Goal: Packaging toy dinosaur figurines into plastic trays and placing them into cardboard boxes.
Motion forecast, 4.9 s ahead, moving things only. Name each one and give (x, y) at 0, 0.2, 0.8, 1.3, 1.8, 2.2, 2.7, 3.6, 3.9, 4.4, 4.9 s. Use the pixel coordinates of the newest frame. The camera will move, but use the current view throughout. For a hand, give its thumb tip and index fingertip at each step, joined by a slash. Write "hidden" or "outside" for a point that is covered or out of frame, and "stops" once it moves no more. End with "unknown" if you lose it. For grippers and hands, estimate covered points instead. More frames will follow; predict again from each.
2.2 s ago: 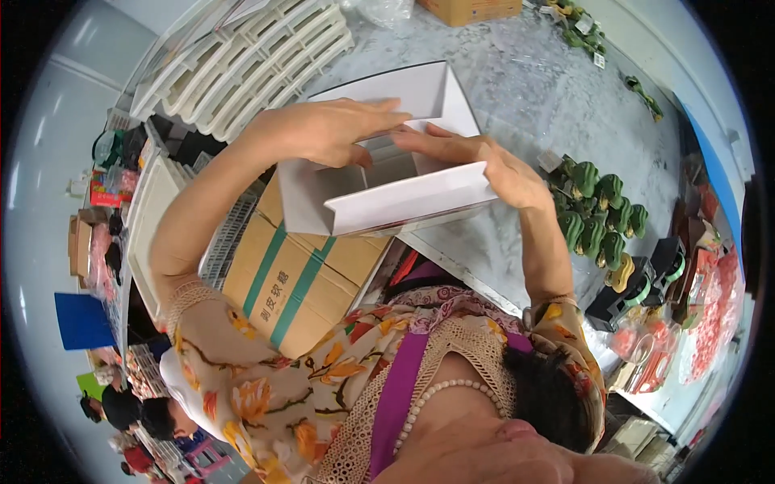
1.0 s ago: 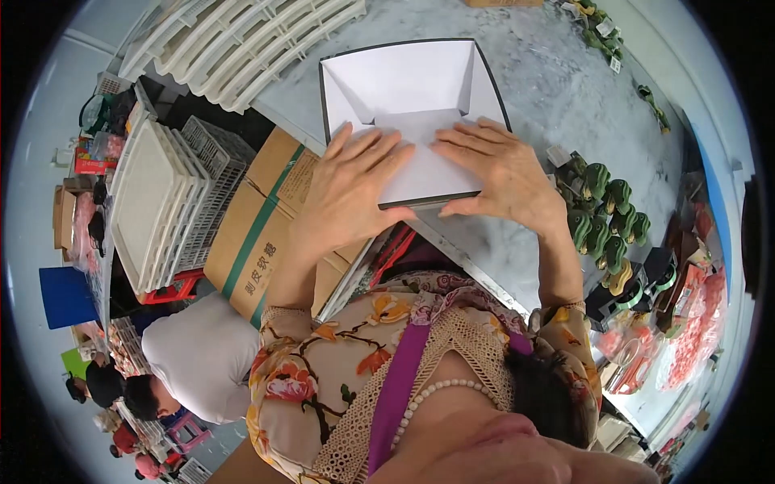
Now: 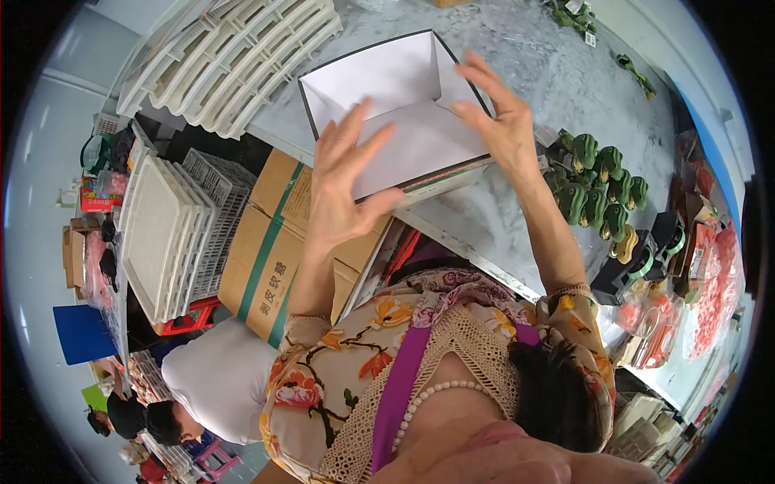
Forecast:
dinosaur-printed cardboard box: (394, 121) (399, 126) (428, 108) (430, 106) (387, 112) (408, 95) (481, 175) stops
plastic tray filled with toy dinosaurs: (596, 194) (596, 194) (596, 194) (596, 194) (596, 194) (596, 194) (581, 191) (667, 209) (529, 83) (424, 48) (363, 48)
yellow toy dinosaur: (625, 244) (625, 244) (625, 244) (625, 244) (625, 244) (625, 244) (625, 244) (693, 304) (637, 161) (477, 73) (480, 82)
left hand: (404, 192)/(391, 130) (344, 141)/(308, 106) (339, 121)/(340, 109) (344, 145)/(349, 140) (414, 151)/(426, 143) (433, 150)/(455, 129) (533, 210)/(539, 193) (623, 140)/(621, 114) (456, 45)/(463, 19) (359, 24)/(383, 17) (282, 37)/(302, 31)
right hand: (451, 122)/(458, 75) (454, 126)/(458, 88) (497, 166)/(499, 136) (489, 199)/(504, 163) (513, 271)/(516, 245) (642, 266)/(638, 251) (624, 212)/(614, 199) (683, 204)/(689, 182) (662, 136)/(663, 97) (550, 68)/(550, 50) (562, 83)/(535, 54)

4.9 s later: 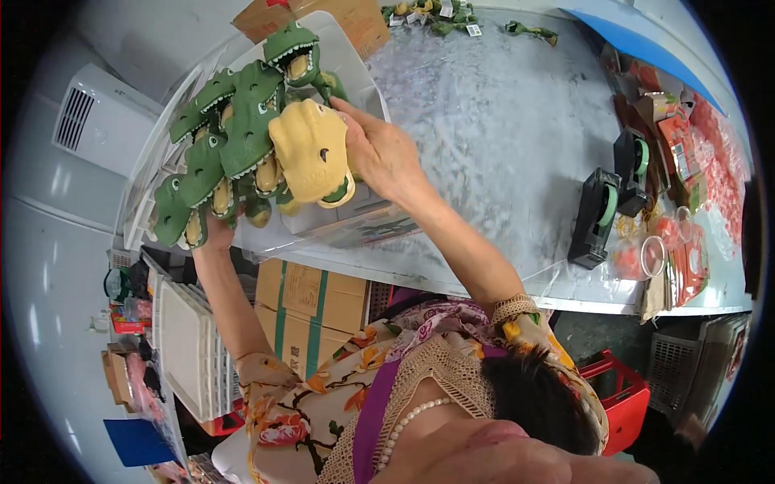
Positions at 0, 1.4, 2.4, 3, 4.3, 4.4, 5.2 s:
plastic tray filled with toy dinosaurs: (266, 157) (387, 96) (409, 107) (403, 105) (404, 115) stops
yellow toy dinosaur: (310, 151) (475, 61) (477, 58) (466, 59) (458, 131) (455, 132) (460, 140)
left hand: (202, 179)/(216, 167) (311, 115)/(321, 96) (375, 129)/(356, 104) (368, 170)/(359, 94) (372, 163)/(363, 138) (371, 162)/(363, 140) (380, 158)/(378, 162)
right hand: (338, 117)/(337, 103) (479, 60)/(454, 65) (476, 141)/(462, 66) (459, 145)/(457, 81) (459, 129)/(439, 117) (458, 131)/(440, 120) (447, 124)/(447, 121)

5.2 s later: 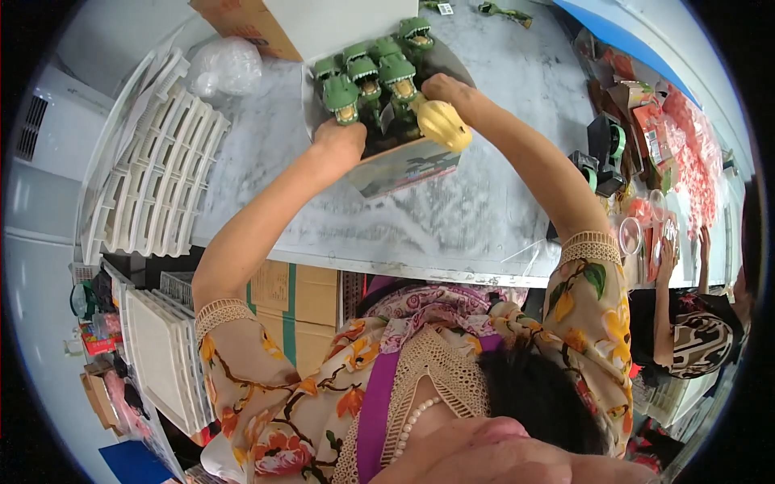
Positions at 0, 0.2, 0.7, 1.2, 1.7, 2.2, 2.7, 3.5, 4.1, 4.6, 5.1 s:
plastic tray filled with toy dinosaurs: (381, 97) (383, 94) (389, 107) (373, 107) (373, 114) (377, 120) (393, 130) (389, 124) (388, 131) stops
yellow toy dinosaur: (440, 121) (450, 136) (418, 139) (446, 71) (424, 91) (448, 106) (465, 118) (437, 119) (438, 142) stops
left hand: (353, 141)/(350, 145) (357, 146)/(353, 149) (385, 110)/(383, 92) (396, 114)/(395, 76) (401, 133)/(402, 94) (400, 132)/(399, 93) (392, 157)/(404, 120) (343, 157)/(374, 115) (338, 164)/(368, 130) (366, 132)/(341, 106) (341, 100)/(324, 72)
right hand: (426, 104)/(425, 100) (435, 103)/(436, 99) (425, 192)/(404, 164) (457, 81)/(453, 54) (433, 96)/(443, 94) (440, 117)/(442, 115) (454, 154)/(452, 152) (467, 133)/(444, 103) (449, 154)/(462, 94) (426, 150)/(424, 116) (433, 72)/(433, 45)

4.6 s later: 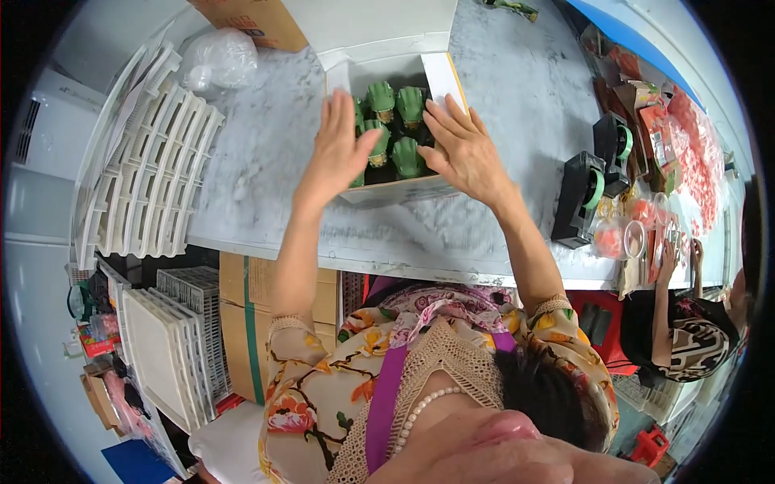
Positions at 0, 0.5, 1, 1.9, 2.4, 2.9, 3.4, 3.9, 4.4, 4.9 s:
dinosaur-printed cardboard box: (394, 133) (400, 132) (401, 134) (398, 143) (396, 135) (410, 132) (416, 134) (422, 137) (422, 129) (406, 129)
left hand: (370, 128)/(344, 100) (343, 93)/(325, 63) (359, 162)/(365, 119) (370, 177)/(379, 143) (375, 188)/(383, 152) (392, 176)/(408, 135) unknown
right hand: (434, 148)/(432, 112) (441, 65)/(441, 37) (464, 143)/(440, 112) (449, 166)/(436, 130) (448, 179)/(432, 150) (609, 219)/(611, 207) (587, 221)/(578, 219) (578, 246)/(571, 243) (585, 249)/(590, 243) (429, 167)/(438, 137)

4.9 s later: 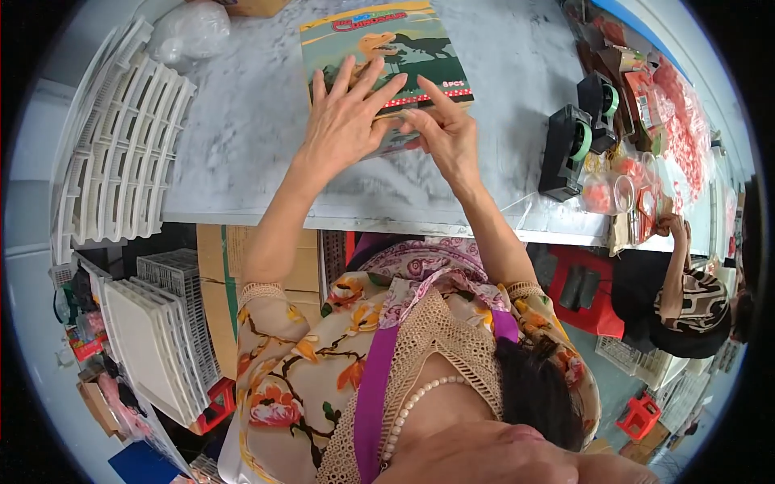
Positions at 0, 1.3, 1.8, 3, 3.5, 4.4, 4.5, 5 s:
dinosaur-printed cardboard box: (385, 73) (374, 68) (200, 234) hidden hidden hidden hidden hidden
empty clear plastic tray: hidden hidden hidden (400, 50) (428, 51) stops
green toy dinosaur: hidden hidden hidden outside outside (454, 36) stops
left hand: (385, 118)/(402, 78) (362, 86)/(335, 49) (200, 316)/(165, 303) (361, 13)/outside outside (368, 45)/(366, 28) (364, 50)/(365, 34) (365, 50)/(368, 37)
right hand: (411, 111)/(419, 82) (430, 72)/(442, 48) (266, 212)/(248, 178) (442, 73)/(442, 64) outside outside outside outside

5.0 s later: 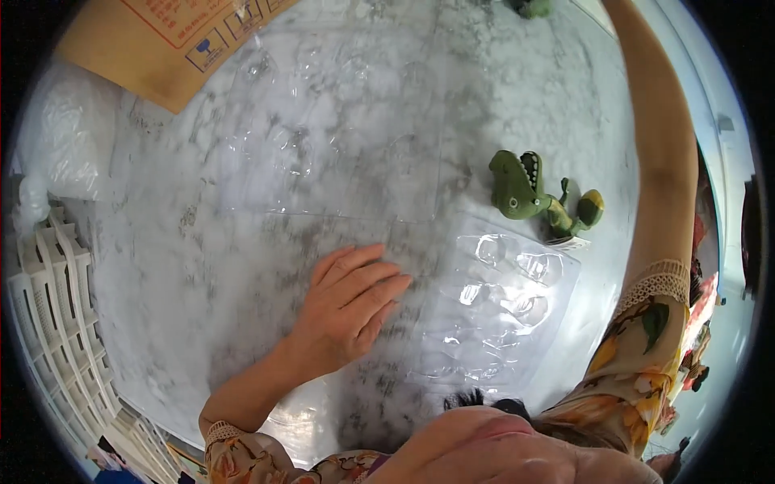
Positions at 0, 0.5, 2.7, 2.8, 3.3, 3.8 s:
green toy dinosaur: hidden hidden hidden hidden (615, 164) (623, 280)
left hand: (389, 303)/(404, 282) (390, 308)/(410, 289) (358, 292)/(374, 290) (350, 291)/(365, 288) (332, 265)/(342, 234) (323, 347)/(343, 325)
right hand: outside outside (626, 44)/(606, 20) (659, 71)/(646, 44) (622, 152)/(621, 130) (634, 313)/(639, 282)

